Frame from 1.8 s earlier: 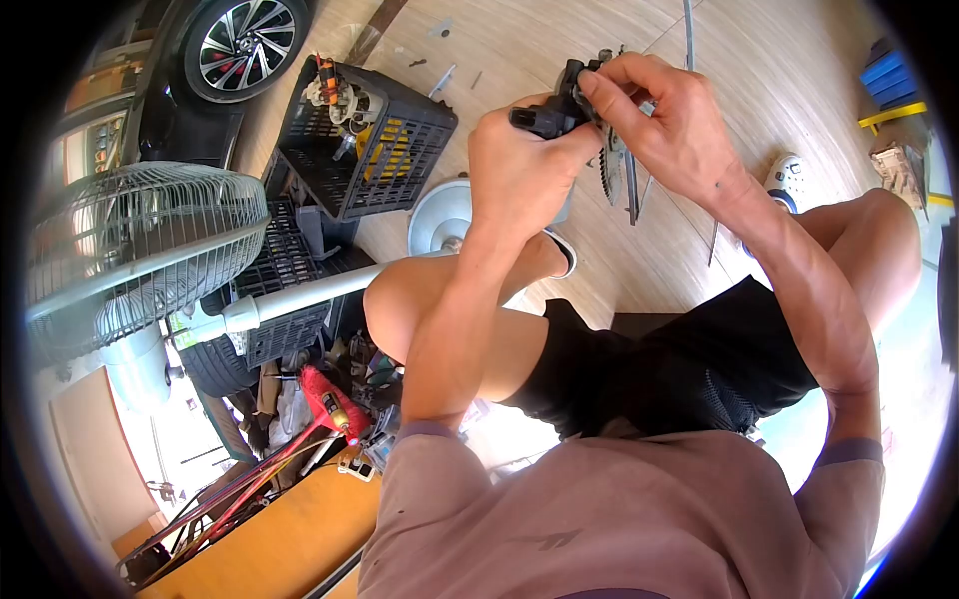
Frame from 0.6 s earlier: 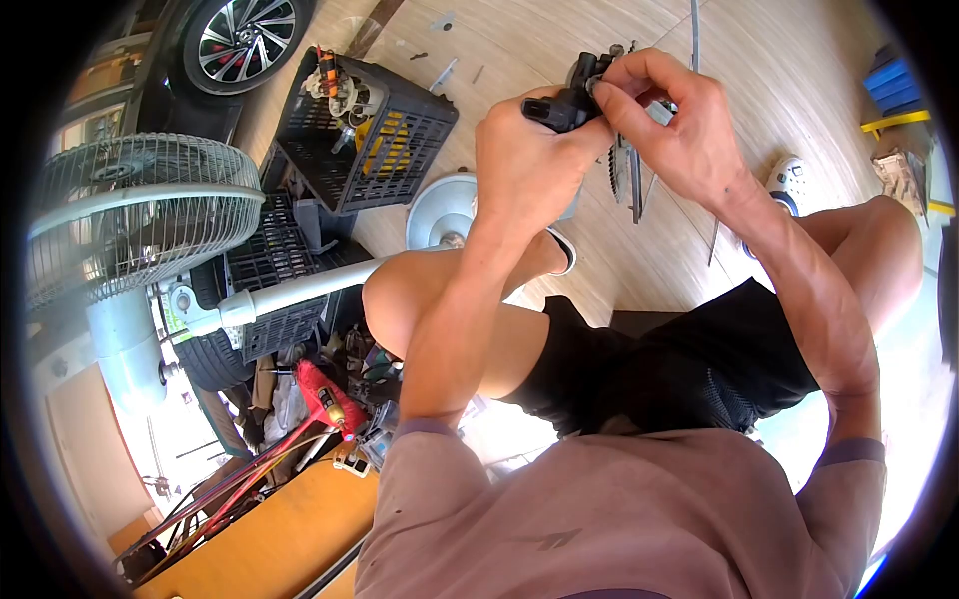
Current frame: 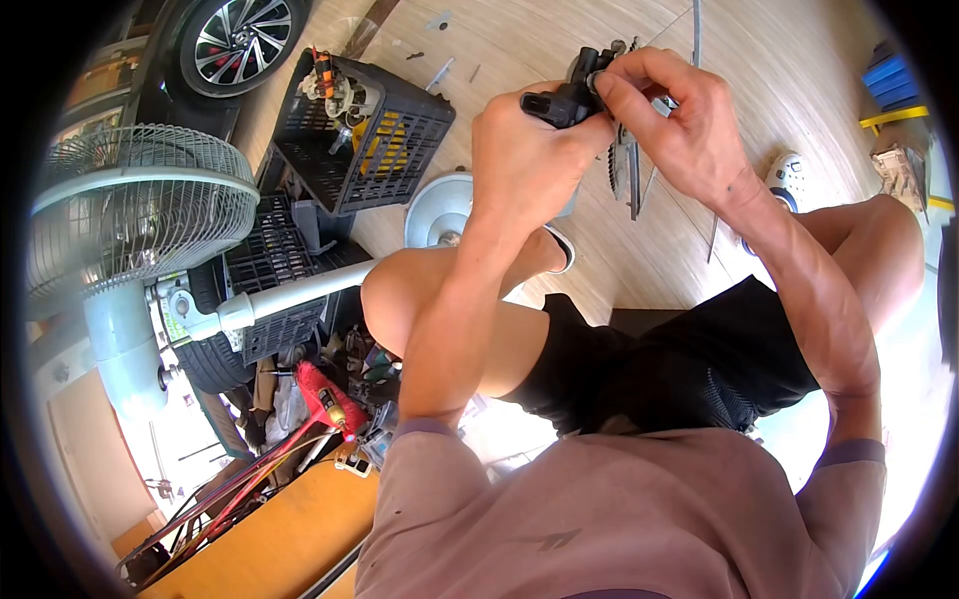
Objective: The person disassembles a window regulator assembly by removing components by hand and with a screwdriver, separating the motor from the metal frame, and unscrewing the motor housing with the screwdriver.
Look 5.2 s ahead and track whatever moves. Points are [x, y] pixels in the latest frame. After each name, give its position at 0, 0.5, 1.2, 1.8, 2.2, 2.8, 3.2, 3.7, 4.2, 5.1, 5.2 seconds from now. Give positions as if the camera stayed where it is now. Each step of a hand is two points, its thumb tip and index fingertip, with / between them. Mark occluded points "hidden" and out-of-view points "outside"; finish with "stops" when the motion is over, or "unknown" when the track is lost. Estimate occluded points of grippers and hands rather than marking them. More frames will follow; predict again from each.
window regulator assembly with motor and toothed gear: [586, 96] [588, 95] [601, 91] [602, 90] [630, 97] [610, 75] [616, 66] [596, 67] [603, 77] [602, 60] [600, 58]
left hand: [607, 118]/[587, 131] [612, 115]/[589, 131] [623, 113]/[593, 128] [622, 112]/[597, 123] [613, 113]/[586, 124] [588, 88]/[574, 97] [604, 82]/[586, 80] [583, 82]/[564, 78] [591, 85]/[574, 79] [601, 64]/[580, 62] [599, 63]/[577, 63]
right hand: [602, 86]/[613, 82] [612, 87]/[616, 83] [623, 75]/[628, 87] [623, 75]/[638, 93] [716, 41]/[714, 54] [696, 179]/[703, 179] [692, 180]/[699, 183] [695, 156]/[702, 157] [747, 54]/[742, 46] [615, 97]/[610, 88] [616, 97]/[607, 87]

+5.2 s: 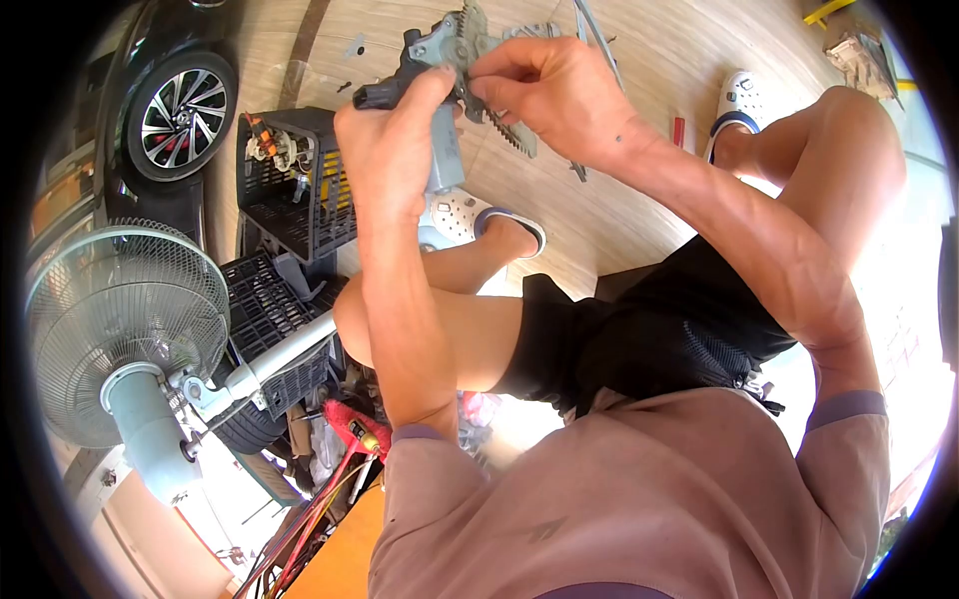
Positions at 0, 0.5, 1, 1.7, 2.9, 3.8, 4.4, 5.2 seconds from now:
left hand: [448, 67]/[438, 71] [452, 67]/[443, 70] [453, 73]/[445, 75] [454, 71]/[446, 73] [452, 73]/[445, 72] [447, 70]/[450, 91] [452, 68]/[456, 84] [457, 62]/[460, 72]

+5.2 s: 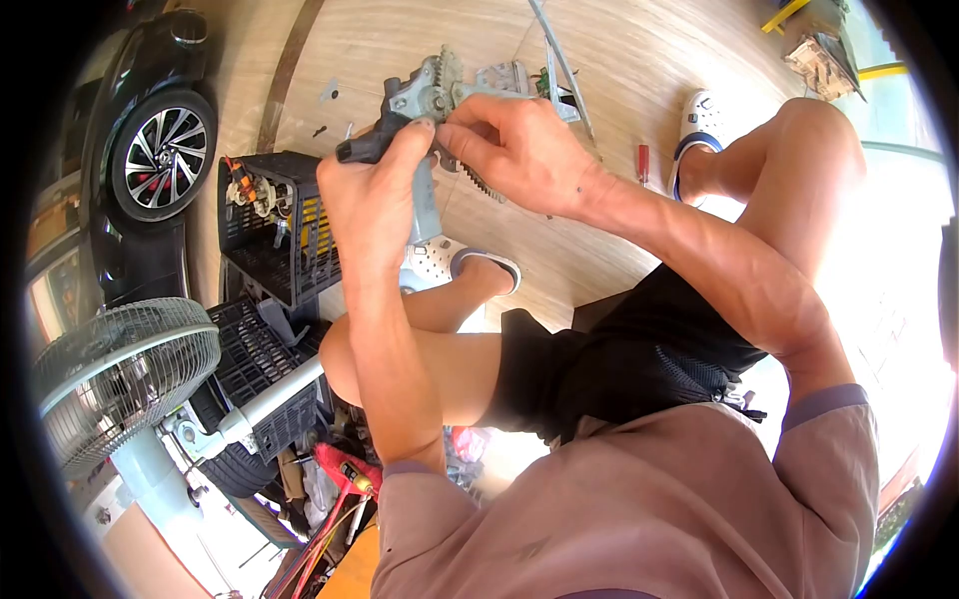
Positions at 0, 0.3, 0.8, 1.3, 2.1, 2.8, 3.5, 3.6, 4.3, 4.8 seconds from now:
window regulator assembly with motor and toothed gear: [430, 103] [431, 103] [433, 104] [434, 103] [449, 125] [436, 106] [450, 106] [453, 105] [431, 114] [439, 115]
left hand: [423, 121]/[426, 128] [424, 122]/[428, 132] [424, 124]/[427, 143] [425, 125]/[425, 149] [424, 136]/[419, 161] [420, 130]/[420, 147] [430, 130]/[423, 158] [430, 130]/[425, 156] stops
right hand: [451, 141]/[459, 143] [454, 139]/[461, 143] [451, 142]/[460, 139] [453, 141]/[465, 143] [568, 38]/[573, 45] [603, 156]/[605, 154] [629, 54]/[619, 47] [577, 41]/[581, 43] [450, 78]/[446, 79] [455, 79]/[448, 76]

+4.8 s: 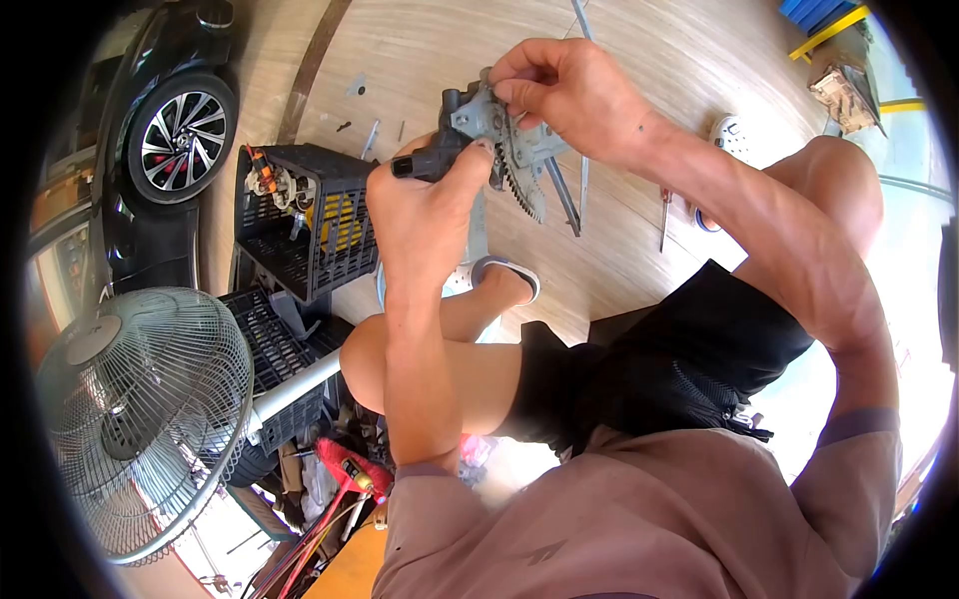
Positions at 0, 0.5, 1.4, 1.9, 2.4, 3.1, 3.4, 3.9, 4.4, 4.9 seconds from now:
left hand: [481, 146]/[476, 161] [481, 149]/[474, 171] [487, 152]/[477, 174] [489, 149]/[479, 172] [489, 149]/[479, 172] [495, 144]/[484, 165] [497, 146]/[484, 166] [501, 145]/[489, 166] [500, 149]/[490, 167] [499, 154]/[487, 178]
right hand: [506, 91]/[498, 88] [498, 89]/[495, 87] [500, 86]/[501, 89] [501, 77]/[507, 91] [501, 79]/[514, 93] [509, 76]/[518, 82] [510, 69]/[527, 90] [510, 63]/[523, 81] [528, 86]/[526, 87] [525, 81]/[532, 99]

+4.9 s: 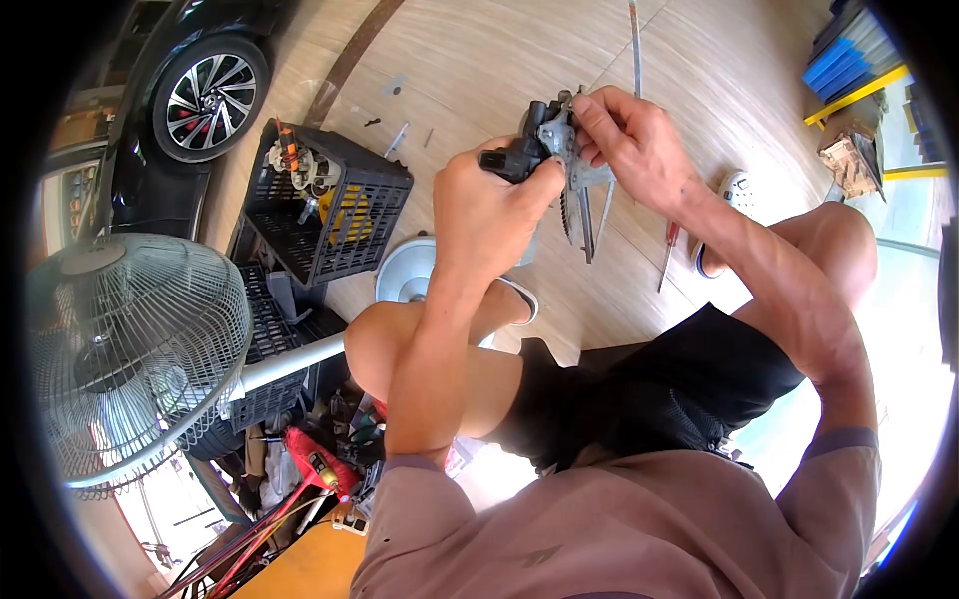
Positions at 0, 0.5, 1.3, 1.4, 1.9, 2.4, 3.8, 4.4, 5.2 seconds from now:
window regulator assembly with motor and toothed gear: [563, 144] [569, 143] [569, 143] [568, 143] [572, 145] [564, 143] [546, 137] [536, 123] [539, 125]
red-handled screwdriver: [668, 250] [668, 250] [668, 250] [668, 250] [668, 250] [668, 250] [714, 56] [665, 78] [668, 74]
left hand: [553, 165]/[536, 185] [557, 165]/[540, 185] [559, 163]/[543, 181] [559, 164]/[542, 182] [561, 166]/[540, 183] [556, 161]/[533, 180] [534, 150]/[532, 156] [526, 133]/[519, 151] [527, 134]/[518, 158]
right hand: [581, 108]/[580, 126] [584, 115]/[582, 115] [586, 116]/[587, 121] [586, 107]/[585, 117] [601, 98]/[596, 103] [691, 202]/[700, 194] [735, 45]/[744, 22] [723, 70]/[711, 53] [735, 71]/[720, 53]

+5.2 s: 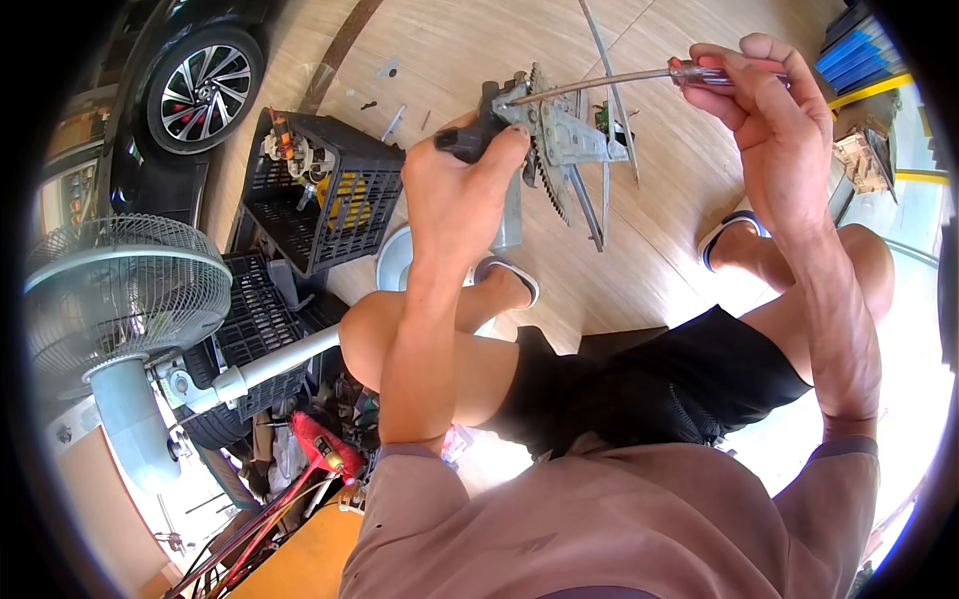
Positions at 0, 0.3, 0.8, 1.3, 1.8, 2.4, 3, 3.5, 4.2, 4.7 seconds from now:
red-handled screwdriver: [671, 72] [670, 71] [657, 87] [684, 68] [678, 69] [672, 79] [673, 69] [682, 74] stops
right hand: [749, 65]/[732, 44] [747, 64]/[729, 44] [739, 77]/[715, 45] [770, 66]/[744, 37] [763, 66]/[737, 38] [748, 55]/[726, 27] [751, 55]/[728, 27] [740, 68]/[723, 39] [746, 56]/[726, 21] [744, 58]/[730, 22]

